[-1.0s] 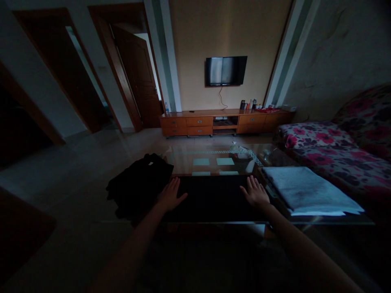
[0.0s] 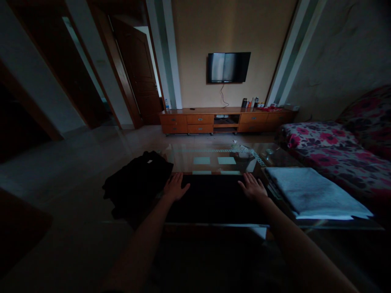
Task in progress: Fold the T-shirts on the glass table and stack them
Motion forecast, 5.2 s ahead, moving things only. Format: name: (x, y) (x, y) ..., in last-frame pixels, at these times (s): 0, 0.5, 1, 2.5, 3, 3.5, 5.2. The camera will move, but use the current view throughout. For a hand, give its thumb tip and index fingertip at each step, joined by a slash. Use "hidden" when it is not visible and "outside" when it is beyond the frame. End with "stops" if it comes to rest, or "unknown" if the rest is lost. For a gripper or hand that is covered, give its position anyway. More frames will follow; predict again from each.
black T-shirt: (215, 199) (215, 199) (215, 199) (215, 199) (215, 198) (233, 201) (242, 201)
left hand: (189, 184)/(183, 174) (179, 182)/(176, 173) (201, 199)/(200, 185) (172, 191)/(163, 193) (174, 193)/(170, 187) (196, 179)/(200, 172) (198, 197)/(199, 195)
right hand: (239, 182)/(244, 174) (244, 182)/(254, 174) (230, 190)/(235, 181) (235, 196)/(243, 187) (224, 187)/(222, 184) (226, 171)/(216, 175) (250, 184)/(254, 188)

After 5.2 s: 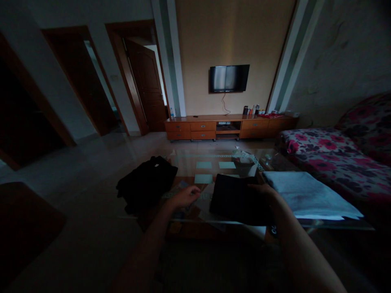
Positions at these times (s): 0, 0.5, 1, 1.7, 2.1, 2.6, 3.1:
black T-shirt: (239, 200) (232, 197) (216, 214) (213, 214) (213, 215) (217, 213) (212, 209)
left hand: (200, 195)/(201, 194) (206, 191)/(203, 176) (210, 199)/(210, 191) (214, 199)/(215, 191) (215, 199)/(215, 192) (211, 199)/(212, 189) (201, 188)/(199, 177)
right hand: (248, 185)/(251, 189) (231, 183)/(232, 172) (222, 197)/(212, 176) (217, 195)/(217, 191) (218, 194)/(219, 192) (223, 207)/(224, 203) unknown

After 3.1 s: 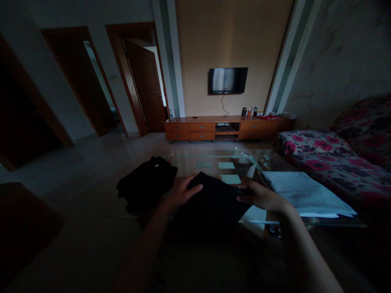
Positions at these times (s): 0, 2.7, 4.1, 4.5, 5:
black T-shirt: (212, 207) (212, 193) (209, 193) (214, 192) (209, 199)
left hand: (202, 186)/(200, 176) (193, 200)/(189, 201) (208, 206)/(205, 194) (204, 202)/(203, 191) (200, 201)/(197, 193)

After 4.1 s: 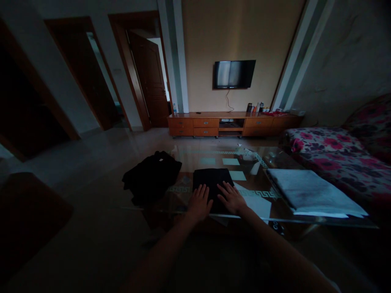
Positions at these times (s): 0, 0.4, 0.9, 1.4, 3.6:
black T-shirt: (213, 188) (218, 188) (214, 194) (219, 198) (220, 195)
left hand: (212, 201)/(209, 189) (208, 197)/(207, 186) (204, 196)/(201, 188) (210, 195)/(211, 188) (211, 208)/(210, 194)
right hand: (218, 196)/(218, 185) (219, 194)/(230, 187) (223, 196)/(227, 191) (212, 186)/(216, 185) unknown

